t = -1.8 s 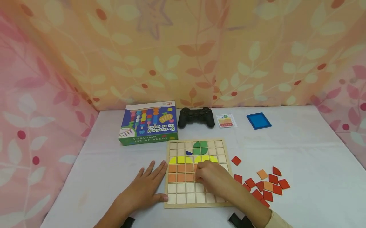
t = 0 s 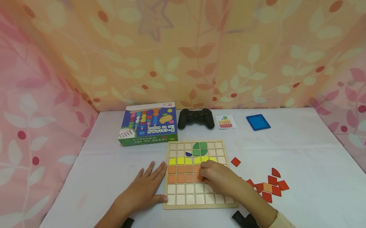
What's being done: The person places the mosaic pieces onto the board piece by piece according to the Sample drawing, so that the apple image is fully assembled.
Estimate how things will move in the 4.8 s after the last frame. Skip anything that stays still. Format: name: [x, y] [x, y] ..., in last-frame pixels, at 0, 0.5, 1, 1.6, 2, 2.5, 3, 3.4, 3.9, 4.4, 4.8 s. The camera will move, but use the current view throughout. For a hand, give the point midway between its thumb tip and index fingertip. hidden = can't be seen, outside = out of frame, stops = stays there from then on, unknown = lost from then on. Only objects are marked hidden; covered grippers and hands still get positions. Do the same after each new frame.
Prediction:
orange square tile: [268, 187] [268, 187] [268, 187] [251, 169] [258, 170] [241, 168] [214, 176] stops
red square tile: [250, 182] [250, 182] [250, 182] [239, 167] [237, 165] [237, 165] [237, 165] [237, 166] [238, 167] [235, 173] [235, 173]
red square tile: [245, 190] [245, 190] [245, 190] [238, 185] [239, 188] stops
red square tile: [256, 197] [256, 197] [256, 197] [243, 173] stops
red square tile: [263, 206] [263, 206] [263, 206] [248, 183] stops
red quarter-circle tile: [259, 187] [259, 187] [259, 187] [243, 164] [241, 162] stops
red square tile: [276, 191] [276, 191] [277, 190] [257, 175] [261, 175] [267, 176] [272, 176] stops
red square tile: [272, 181] [272, 181] [272, 182] hidden hidden hidden [265, 168] stops
right hand: [200, 182] [216, 184] [263, 193] [249, 177] [250, 175] [234, 170] [210, 181] [218, 173] [233, 162] [230, 164] [231, 165]

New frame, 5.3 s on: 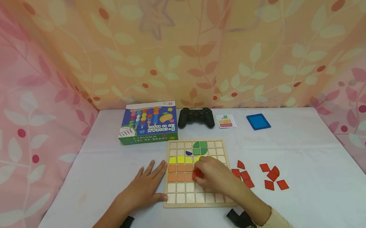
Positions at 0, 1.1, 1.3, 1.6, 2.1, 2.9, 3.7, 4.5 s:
red square tile: [197, 174] [172, 187] stops
red square tile: [236, 172] [236, 172] [236, 172] [235, 172] [232, 169] [181, 186] stops
right hand: [195, 177] [190, 184] [215, 176] [234, 175] [230, 171] [178, 190] [232, 186] [233, 176]

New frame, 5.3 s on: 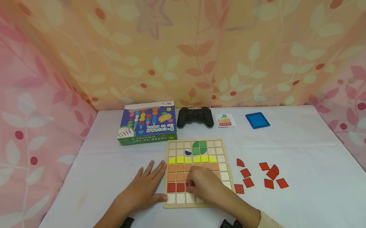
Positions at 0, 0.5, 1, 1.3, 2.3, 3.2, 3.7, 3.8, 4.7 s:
red square tile: [239, 189] [239, 189] [237, 188] [239, 191] [198, 185] stops
red square tile: [245, 173] [245, 173] [245, 173] [245, 173] [245, 173] [244, 171] [229, 174] [219, 177] [208, 185]
right hand: [188, 191] [202, 190] [235, 194] [238, 195] [195, 189] [244, 176] [226, 178] [216, 182] [226, 183]

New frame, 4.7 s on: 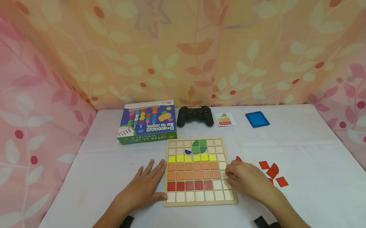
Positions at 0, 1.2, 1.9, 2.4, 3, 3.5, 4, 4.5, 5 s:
red quarter-circle tile: [238, 159] [238, 159] [238, 159] [235, 163] [235, 166] [197, 185] [170, 196] stops
right hand: [226, 181] [215, 189] [215, 181] [234, 167] [233, 169] [195, 187] [168, 200] [195, 193] [270, 172]

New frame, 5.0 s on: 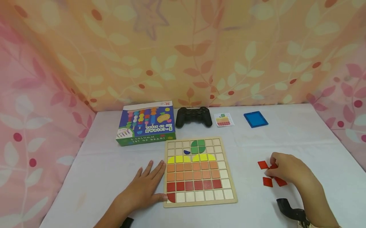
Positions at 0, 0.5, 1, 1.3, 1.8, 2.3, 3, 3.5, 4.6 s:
red square tile: [272, 171] [261, 164] [243, 167] [201, 185] [178, 196] [180, 197] stops
red square tile: [262, 165] [253, 163] [249, 162] [247, 161] [247, 161] [247, 161] [241, 159] [210, 176] [187, 196]
red quarter-circle tile: [274, 166] [268, 163] [262, 159] [258, 157] stops
right hand: [269, 171] [256, 167] [239, 171] [200, 188] [179, 202] [210, 178] [237, 162] [205, 180] [186, 205]

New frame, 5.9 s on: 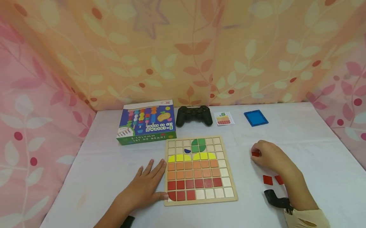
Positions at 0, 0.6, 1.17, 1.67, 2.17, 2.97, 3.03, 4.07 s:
red quarter-circle tile: [256, 153] [221, 174] [210, 184] [219, 188] [217, 192] stops
red square tile: [268, 180] [268, 180] [268, 180] [268, 180] [268, 180] [268, 180] [268, 180] [227, 180]
right hand: [251, 159] [217, 178] [208, 190] [219, 195] [217, 196] unknown

